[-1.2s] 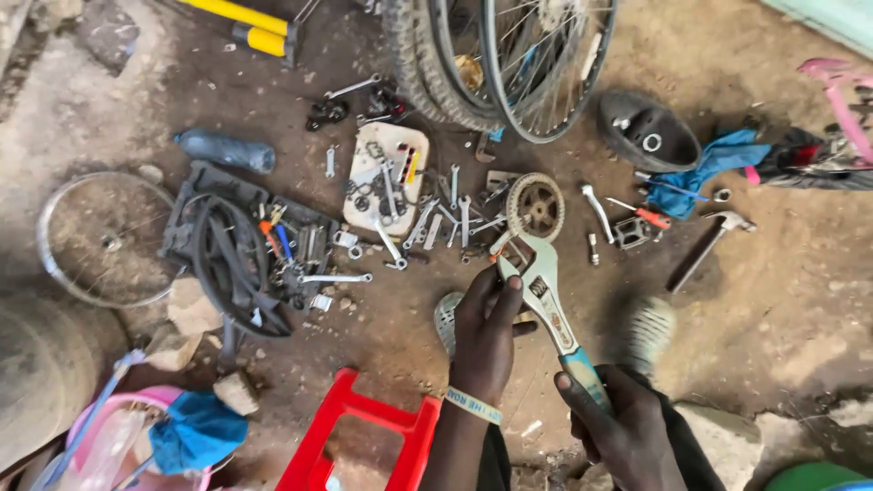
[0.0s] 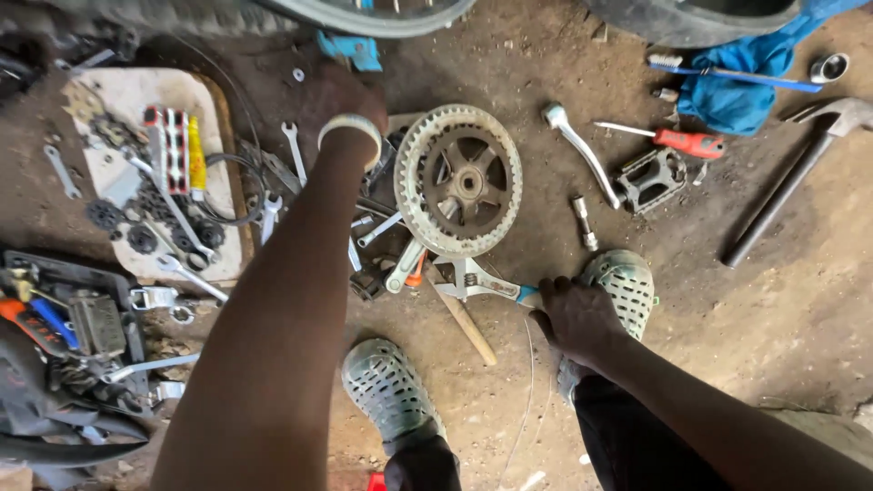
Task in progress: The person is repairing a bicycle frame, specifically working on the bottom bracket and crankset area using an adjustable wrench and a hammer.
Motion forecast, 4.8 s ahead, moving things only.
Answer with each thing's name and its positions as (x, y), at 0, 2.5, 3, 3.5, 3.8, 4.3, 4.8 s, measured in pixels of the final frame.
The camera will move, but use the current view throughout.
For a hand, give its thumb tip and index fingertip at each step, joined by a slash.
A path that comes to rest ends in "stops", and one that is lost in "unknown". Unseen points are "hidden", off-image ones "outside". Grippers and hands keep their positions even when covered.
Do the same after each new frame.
silver adjustable wrench with teal grip: (507, 291) hidden hidden hidden outside stops
blue pipe wrench: (351, 55) outside hidden hidden hidden hidden hidden
right hand: (529, 312)/(549, 291) outside unknown

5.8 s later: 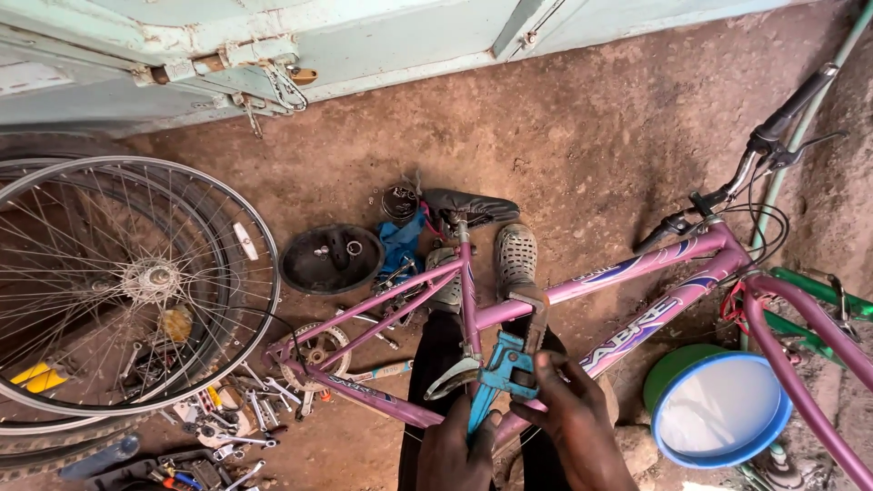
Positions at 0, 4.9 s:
blue pipe wrench: (506, 368) (467, 478)
left hand: (490, 417)/(470, 373) outside
right hand: (540, 358)/(531, 357) (468, 490)/(483, 454)

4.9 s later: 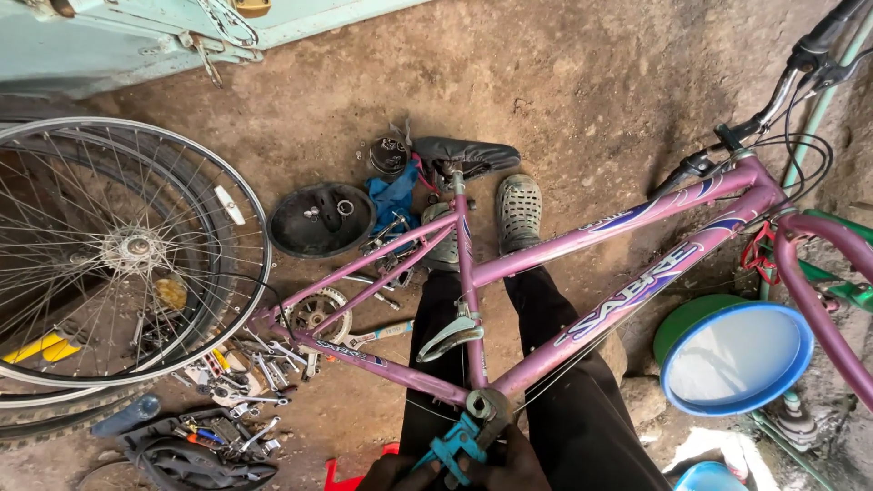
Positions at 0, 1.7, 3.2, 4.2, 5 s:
left hand: (438, 465)/(426, 468) (442, 464)/(432, 471) (442, 465)/(438, 467) (443, 460)/(447, 470) (442, 457)/(437, 479)

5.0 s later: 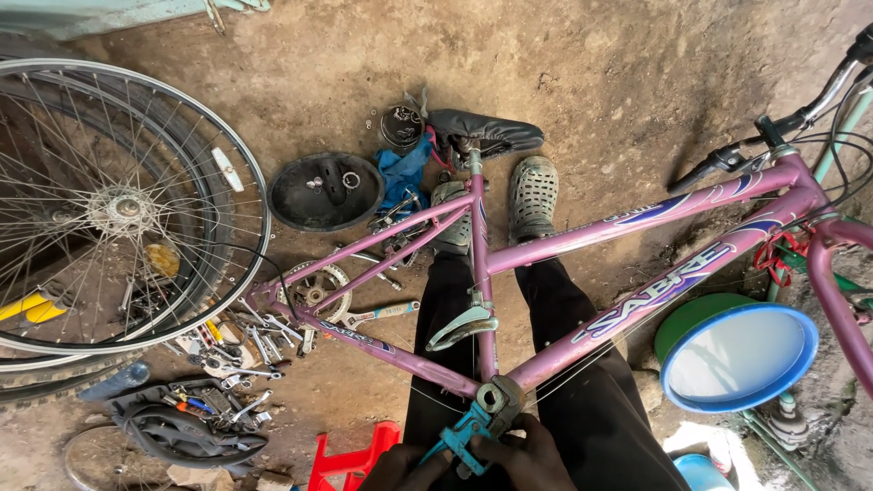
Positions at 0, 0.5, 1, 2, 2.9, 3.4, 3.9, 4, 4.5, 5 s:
left hand: (452, 451)/(444, 473) (451, 448)/(445, 469) (452, 445)/(443, 473) (478, 446)/(462, 421) (490, 446)/(468, 427) (481, 438)/(477, 430) (486, 443)/(478, 439) (487, 445)/(477, 443) (490, 440)/(485, 418) (490, 444)/(469, 432)
right hand: (475, 436)/(490, 418) (493, 379)/(499, 387) (492, 377)/(497, 388) (492, 379)/(494, 397) (496, 374)/(496, 394) (497, 372)/(495, 388) (496, 371)/(504, 395) (497, 372)/(504, 395) (496, 372)/(506, 395) (495, 370)/(512, 396)

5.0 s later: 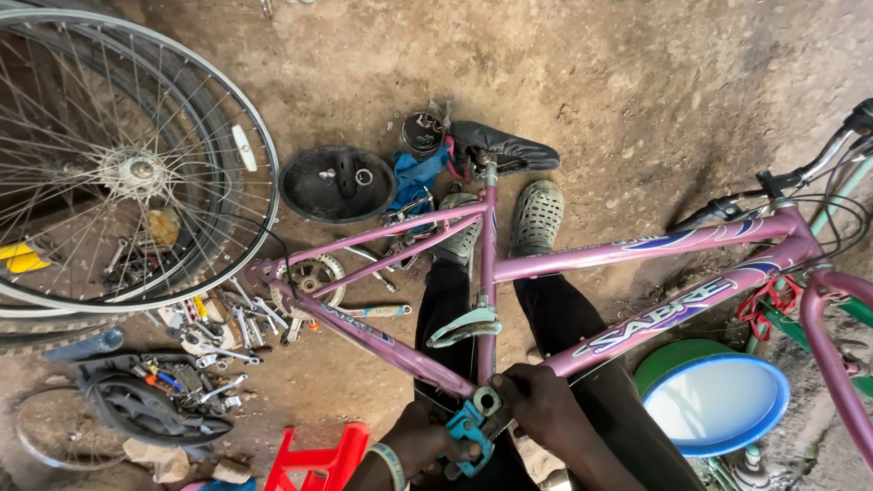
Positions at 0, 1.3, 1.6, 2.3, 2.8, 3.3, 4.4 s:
left hand: (477, 447)/(458, 433) (480, 448)/(465, 437) (484, 447)/(468, 446) (480, 447)/(469, 444) (481, 443)/(468, 442) (480, 438)/(467, 446) (483, 442)/(480, 438)
right hand: (491, 375)/(504, 403) (488, 377)/(492, 403) (483, 376)/(485, 394) (489, 376)/(502, 407) (485, 379)/(495, 405) (484, 379)/(490, 396) (480, 367)/(493, 384)

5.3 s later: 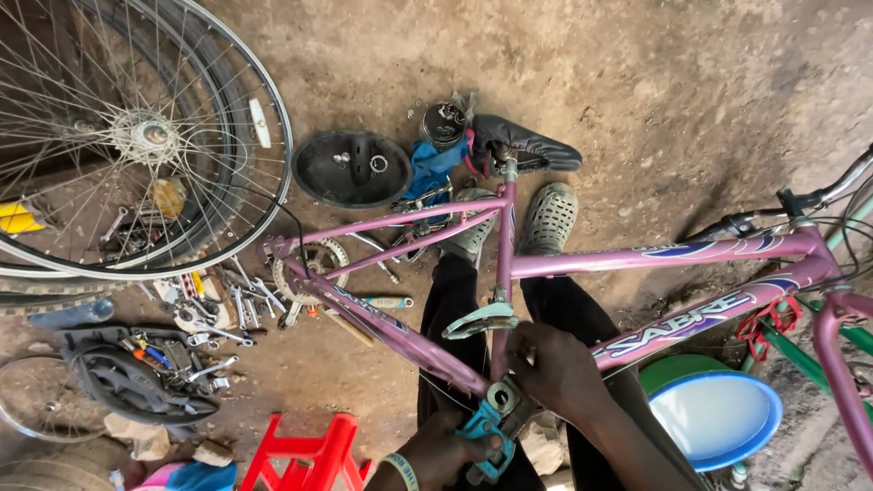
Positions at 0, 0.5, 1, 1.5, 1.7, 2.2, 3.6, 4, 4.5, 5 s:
left hand: (501, 437)/(490, 440) (500, 433)/(493, 441) (500, 430)/(492, 448) (493, 433)/(485, 442) (497, 437)/(498, 435) (499, 436)/(503, 425) (461, 438)/(468, 423) (506, 450)/(503, 442) (511, 453)/(495, 424) (499, 440)/(496, 425)
right hand: (507, 353)/(512, 366) (474, 348)/(485, 360) (493, 348)/(507, 351) (489, 347)/(505, 351) (487, 350)/(502, 354) (488, 349)/(503, 353) (492, 348)/(507, 351) stops

